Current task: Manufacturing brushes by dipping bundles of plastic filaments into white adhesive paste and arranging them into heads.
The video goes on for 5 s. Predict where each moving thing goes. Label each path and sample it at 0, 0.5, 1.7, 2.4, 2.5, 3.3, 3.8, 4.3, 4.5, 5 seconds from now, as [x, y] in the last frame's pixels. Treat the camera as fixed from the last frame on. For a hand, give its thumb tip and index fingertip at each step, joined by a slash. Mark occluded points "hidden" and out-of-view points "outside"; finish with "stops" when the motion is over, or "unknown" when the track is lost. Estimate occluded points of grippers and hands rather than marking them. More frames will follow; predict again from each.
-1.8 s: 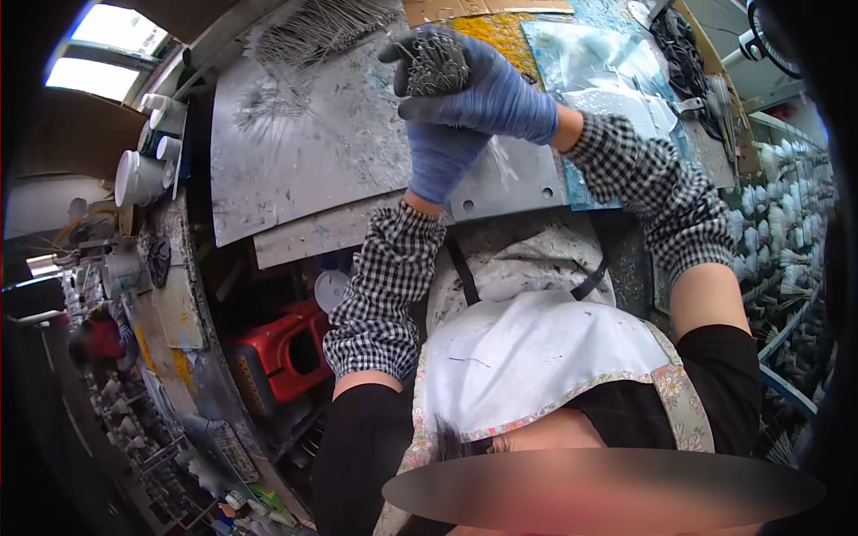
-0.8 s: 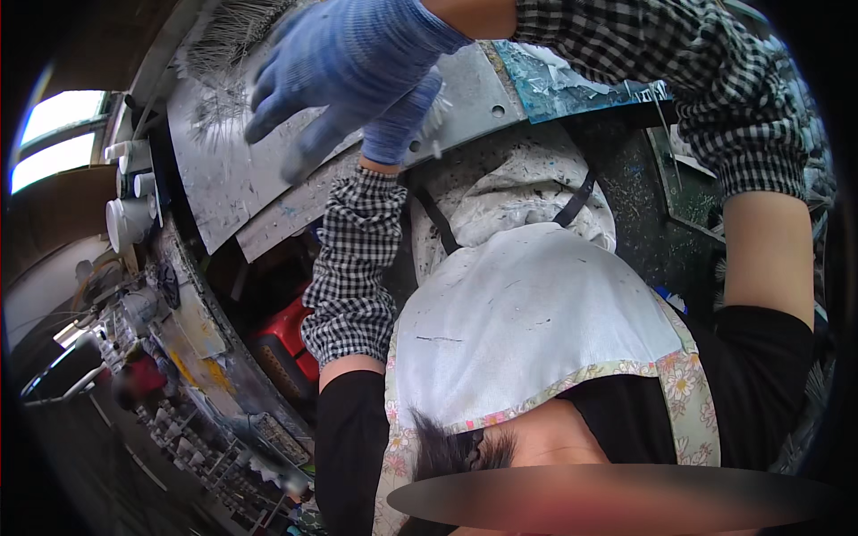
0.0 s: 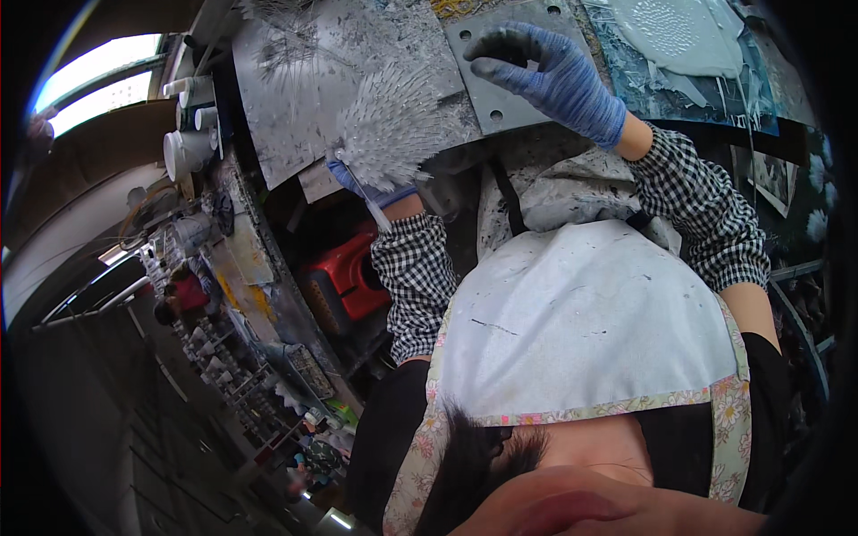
bundle of thin wire-stem brushes: [389, 131] [386, 141] [388, 148] [373, 158] [369, 161] [372, 166] [313, 189] [500, 160] [495, 75] [484, 50]
single thin wire-stem brush: hidden hidden [442, 64] hidden hidden hidden [520, 44] hidden hidden hidden
left hand: [334, 144]/[356, 106] [326, 154]/[344, 117] [323, 163]/[334, 135] [318, 175]/[320, 143] [314, 179]/[319, 145] [331, 171]/[324, 142] [295, 184]/[288, 174] [534, 153]/[518, 95] [552, 105]/[532, 68] [543, 37]/[528, 13]
right hand: [479, 75]/[465, 52] [439, 93]/[431, 72] [470, 49]/[460, 41] [446, 116]/[451, 99] [453, 118]/[454, 101] [461, 125]/[465, 110] [647, 32]/outside [469, 96]/[466, 82] [462, 43]/outside [418, 84]/[383, 42]

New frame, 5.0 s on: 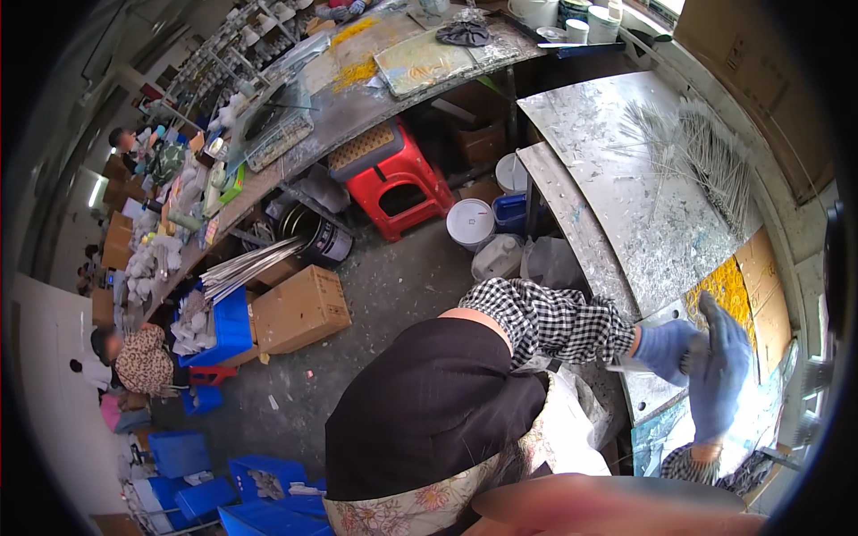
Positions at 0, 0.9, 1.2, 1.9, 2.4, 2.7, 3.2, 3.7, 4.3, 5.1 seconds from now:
bundle of thin wire-stem brushes: [690, 355] [687, 383] [660, 378] [634, 366] [633, 364] [639, 371] [630, 366] [639, 302] [628, 257] [630, 379]
left hand: [685, 380]/[701, 372] [643, 395]/[686, 371] [634, 371]/[670, 364] [585, 391]/[591, 382] [583, 395]/[589, 387] [585, 380]/[587, 372] [582, 391]/[581, 391] [598, 345]/[601, 339] [598, 339]/[603, 330] [564, 425]/[587, 395]
right hand: [699, 338]/[717, 306] [670, 389]/[671, 368] [624, 373]/[664, 364] [593, 400]/[594, 383] [588, 400]/[593, 385] [593, 416]/[602, 403] [577, 399]/[591, 391] [614, 427]/[639, 422] [651, 434]/[668, 429] [585, 400]/[603, 387]

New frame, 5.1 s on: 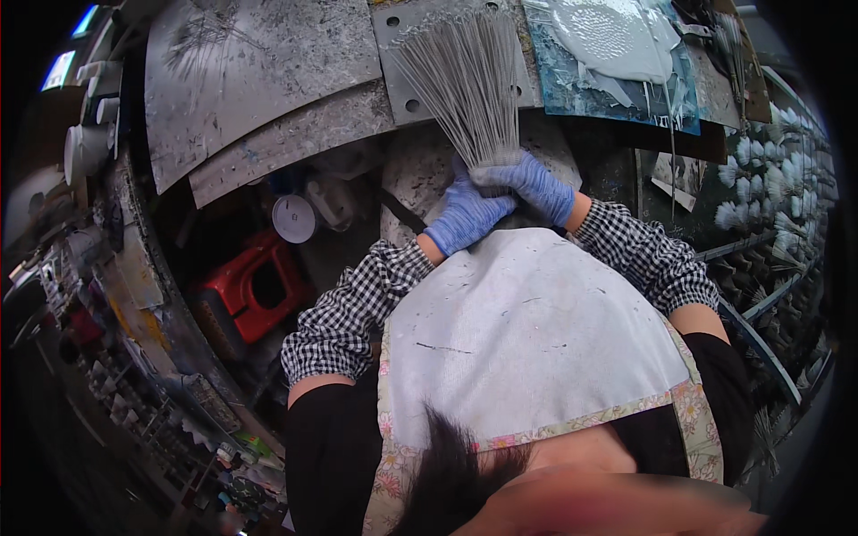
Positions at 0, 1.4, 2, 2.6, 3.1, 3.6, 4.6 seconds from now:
bundle of thin wire-stem brushes: [469, 100] [461, 4] outside [409, 29] [386, 0] [374, 50] [362, 152]
left hand: [511, 198]/[483, 155] outside outside outside outside [389, 90]/[400, 46] unknown
right hand: [473, 183]/[470, 142] [422, 71]/[449, 12] unknown

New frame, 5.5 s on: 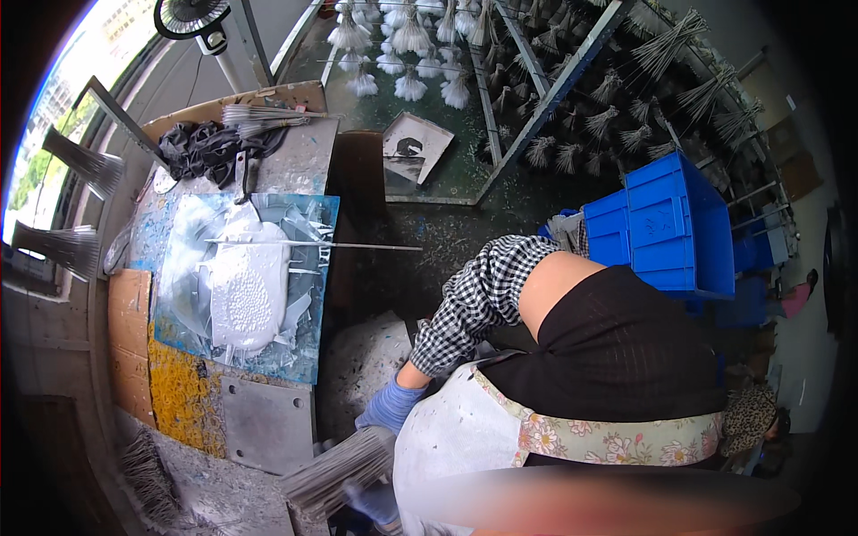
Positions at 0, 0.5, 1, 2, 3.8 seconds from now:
bundle of thin wire-stem brushes: [342, 472] [343, 474] [245, 474] [269, 447] [243, 478]
left hand: [340, 500]/[301, 466] [307, 509]/[272, 484] [215, 487]/[204, 479] [225, 456]/[220, 452] [198, 495]/[195, 487]
right hand: [395, 453]/[357, 436] [399, 457]/[350, 437] [297, 480]/[245, 443] [313, 483]/[265, 451] [285, 481]/[253, 456]

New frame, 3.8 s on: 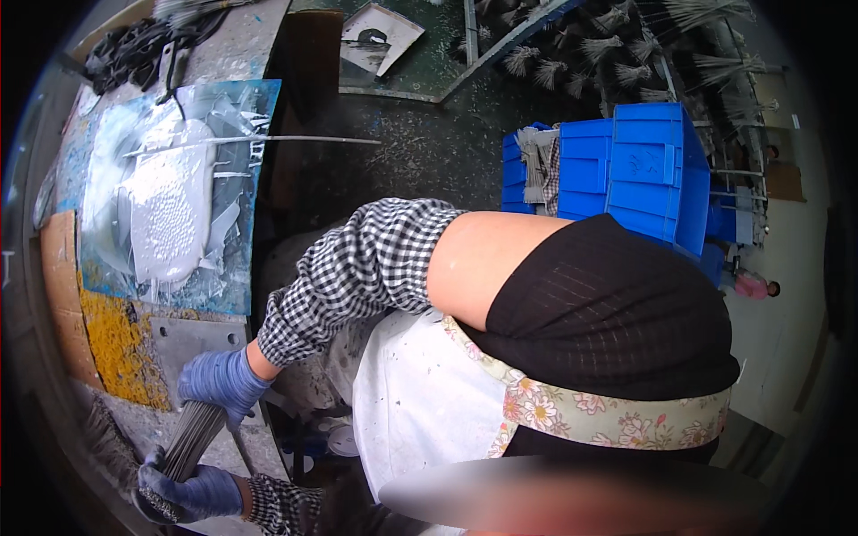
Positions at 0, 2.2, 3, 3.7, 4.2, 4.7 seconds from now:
bundle of thin wire-stem brushes: [192, 442] [148, 281] [154, 272] [149, 274] [155, 353] [172, 426]
left hand: [154, 479]/[150, 470] [64, 213]/[69, 209] [67, 192]/[73, 187] [73, 193]/[77, 193] unknown
right hand: [235, 433]/[197, 409] [135, 269]/[131, 249] [130, 261]/[127, 236] [138, 257]/[134, 241] [160, 227]/[141, 213] [153, 358]/[127, 364]

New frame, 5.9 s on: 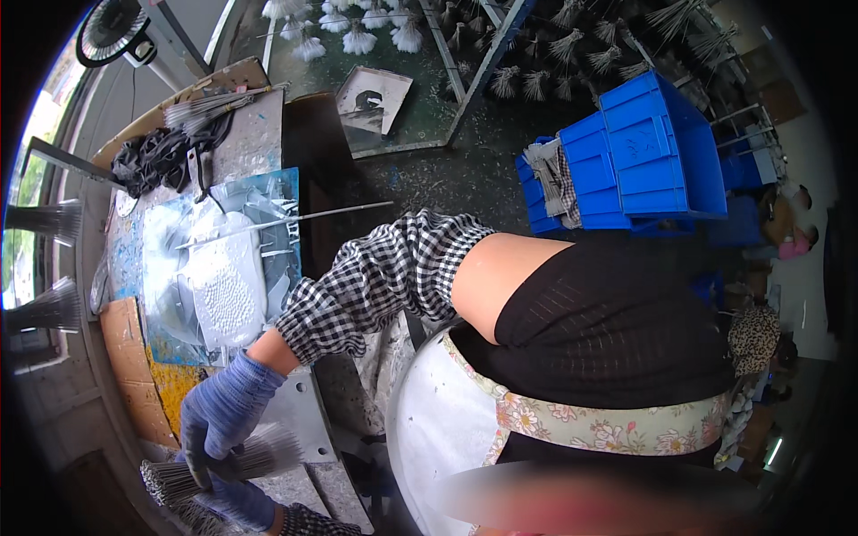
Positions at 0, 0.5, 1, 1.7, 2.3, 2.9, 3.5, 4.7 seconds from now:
bundle of thin wire-stem brushes: [221, 466] [244, 416] [241, 458] [276, 438] [183, 442] [183, 460] [197, 469] [198, 474]
left hand: [191, 460]/[180, 453] [246, 422]/[224, 404] [234, 426]/[221, 428] [229, 423]/[215, 408] [167, 432]/[163, 423] [180, 437]/[181, 424] [187, 444]/[188, 430] [195, 462]/[195, 445]
right hand: [216, 462]/[210, 478] [212, 436]/[194, 397] [184, 477]/[137, 461] [187, 484]/[159, 481] [495, 40]/[494, 32] [586, 26]/[594, 18] [588, 22]/[595, 13] [593, 21]/[596, 13]

